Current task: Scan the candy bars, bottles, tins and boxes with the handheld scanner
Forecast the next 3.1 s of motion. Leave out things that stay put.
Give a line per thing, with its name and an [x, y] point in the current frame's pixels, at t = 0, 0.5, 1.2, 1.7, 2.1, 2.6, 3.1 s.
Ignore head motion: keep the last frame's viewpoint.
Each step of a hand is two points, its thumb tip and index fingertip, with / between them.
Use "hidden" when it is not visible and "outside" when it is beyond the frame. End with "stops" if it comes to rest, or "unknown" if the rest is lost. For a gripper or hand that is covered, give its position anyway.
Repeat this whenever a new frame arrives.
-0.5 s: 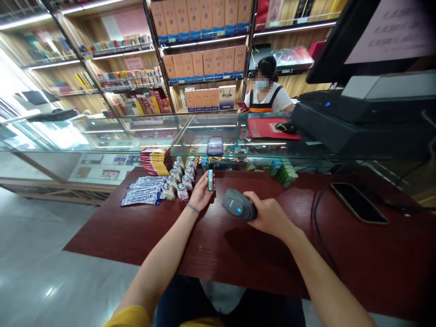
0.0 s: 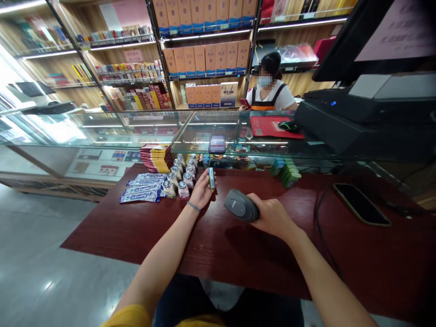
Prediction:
gray handheld barcode scanner: [241, 206] [246, 199] [253, 195] [254, 195] [256, 192] [298, 175] [333, 173]
small blue tin: [211, 178] [206, 174] [205, 164] stops
left hand: [210, 175]/[209, 168] [212, 175]/[204, 166] [212, 167]/[203, 158] [212, 167]/[205, 158] [214, 167]/[200, 157] [245, 171]/[240, 160] [279, 173]/[278, 158]
right hand: [251, 214]/[246, 203] [253, 208]/[252, 197] [259, 204]/[258, 193] [259, 203]/[260, 193] [261, 202]/[262, 191] [294, 186]/[301, 173] [320, 180]/[320, 177]

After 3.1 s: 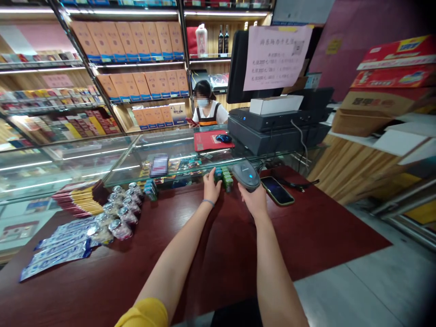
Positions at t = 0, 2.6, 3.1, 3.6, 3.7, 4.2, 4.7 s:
gray handheld barcode scanner: [247, 175] [184, 218] [188, 212] [188, 213] [188, 213] [189, 211] [213, 195]
small blue tin: [218, 174] [143, 206] [146, 201] [149, 196] stops
left hand: [220, 182]/[215, 169] [149, 205]/[142, 199] [154, 199]/[145, 197] [155, 196]/[145, 189] [155, 196]/[146, 189] [156, 196]/[142, 189] [171, 189]/[166, 181]
right hand: [239, 183]/[242, 180] [190, 225]/[189, 212] [193, 221]/[192, 209] stops

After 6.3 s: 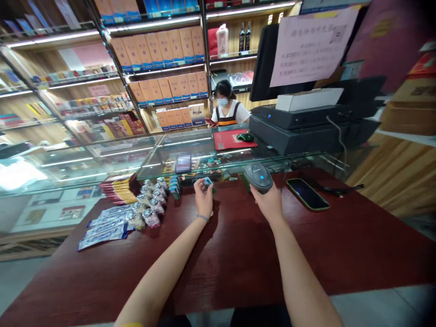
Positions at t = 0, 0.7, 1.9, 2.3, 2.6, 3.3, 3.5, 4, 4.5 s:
gray handheld barcode scanner: [258, 176] [204, 221] [211, 215] [213, 213] [219, 209] [271, 182] [282, 178] [282, 183] [263, 175]
small blue tin: [207, 183] [175, 203] [173, 202] [173, 199] stops
small green tin: hidden hidden hidden hidden hidden [249, 179] [250, 179] [250, 185] [209, 192]
left hand: [211, 185]/[204, 180] [173, 200]/[173, 190] [177, 204]/[172, 200] [178, 200]/[174, 194] [178, 198]/[172, 190] [209, 196]/[206, 187] [246, 189]/[245, 175] [251, 189]/[252, 183] [209, 195]/[206, 185]
right hand: [253, 186]/[257, 178] [212, 229]/[205, 212] [216, 223]/[213, 211] [217, 220]/[215, 210] [222, 217]/[220, 207] [265, 190]/[268, 181] [275, 186]/[280, 178] [278, 191]/[281, 184] [259, 185]/[262, 175]

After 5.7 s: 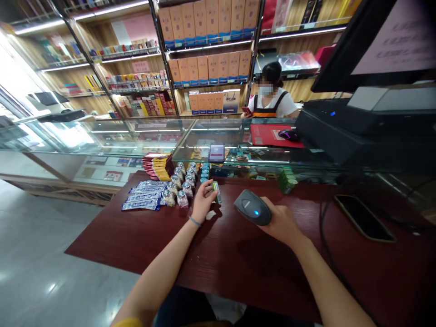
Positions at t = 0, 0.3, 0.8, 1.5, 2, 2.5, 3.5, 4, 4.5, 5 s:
gray handheld barcode scanner: [253, 208] [261, 201] [261, 200] [264, 200] [266, 198] [288, 195] [344, 189] [267, 200] [250, 214] [258, 204]
small green tin: [217, 192] [221, 180] [218, 171] stops
small green tin: hidden hidden hidden hidden hidden [290, 185] [280, 185] [223, 195] [221, 191] [220, 187]
left hand: [217, 191]/[212, 181] [225, 182]/[221, 175] [222, 173]/[217, 167] [221, 172]/[212, 165] [227, 178]/[216, 168] [269, 188]/[263, 177] [283, 187]/[276, 176] [225, 192]/[223, 181] unknown
right hand: [258, 217]/[255, 203] [263, 211]/[263, 200] [265, 210]/[266, 201] [266, 210]/[267, 200] [268, 208]/[267, 196] unknown

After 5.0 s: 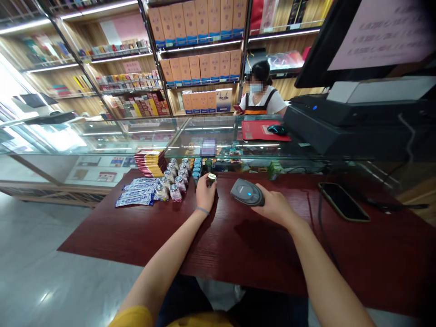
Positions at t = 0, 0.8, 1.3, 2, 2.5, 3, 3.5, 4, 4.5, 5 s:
gray handheld barcode scanner: [247, 193] [252, 191] [253, 189] [316, 171] [334, 175] [326, 174] [269, 181] [241, 202] [245, 195] [248, 193]
small green tin: [211, 179] [208, 166] stops
small green tin: hidden hidden hidden [280, 170] [279, 171] [276, 173] [220, 180] [216, 180] [213, 179] [210, 174]
left hand: [216, 181]/[211, 174] [212, 169]/[207, 164] [217, 170]/[204, 159] [226, 169]/[218, 158] [278, 183]/[276, 163] [276, 178]/[273, 168] [221, 181]/[215, 169] unknown
right hand: [252, 204]/[249, 190] [257, 203]/[253, 188] [257, 201]/[254, 187] [304, 181]/[307, 178] [321, 183]/[328, 187] [315, 183]/[319, 185] [269, 193]/[270, 179] [246, 211]/[246, 202] [250, 205]/[249, 193] [252, 204]/[249, 190]

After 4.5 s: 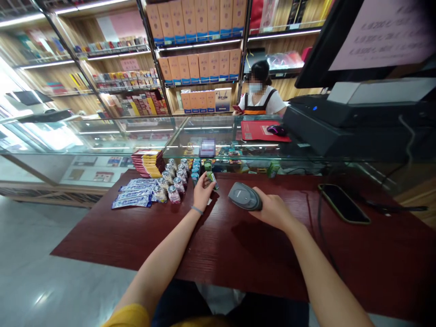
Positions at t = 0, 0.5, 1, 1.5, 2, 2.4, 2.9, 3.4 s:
gray handheld barcode scanner: [245, 197] [247, 195] [248, 194] [250, 195] [252, 190] [285, 178] [327, 177] [322, 177]
small green tin: [213, 181] [209, 175] [207, 170] [207, 169] [208, 169] [208, 172] stops
left hand: [216, 182]/[208, 172] [212, 179]/[207, 171] [211, 176]/[202, 168] [211, 175]/[204, 167] [214, 175]/[204, 163] [239, 176]/[236, 164] [277, 179]/[275, 162] [273, 176]/[271, 166]
right hand: [250, 208]/[249, 195] [252, 206]/[249, 192] [254, 206]/[249, 192] [255, 206]/[251, 191] [255, 203]/[253, 186] [282, 190]/[282, 182] [316, 186]/[322, 193] [312, 186]/[316, 190]

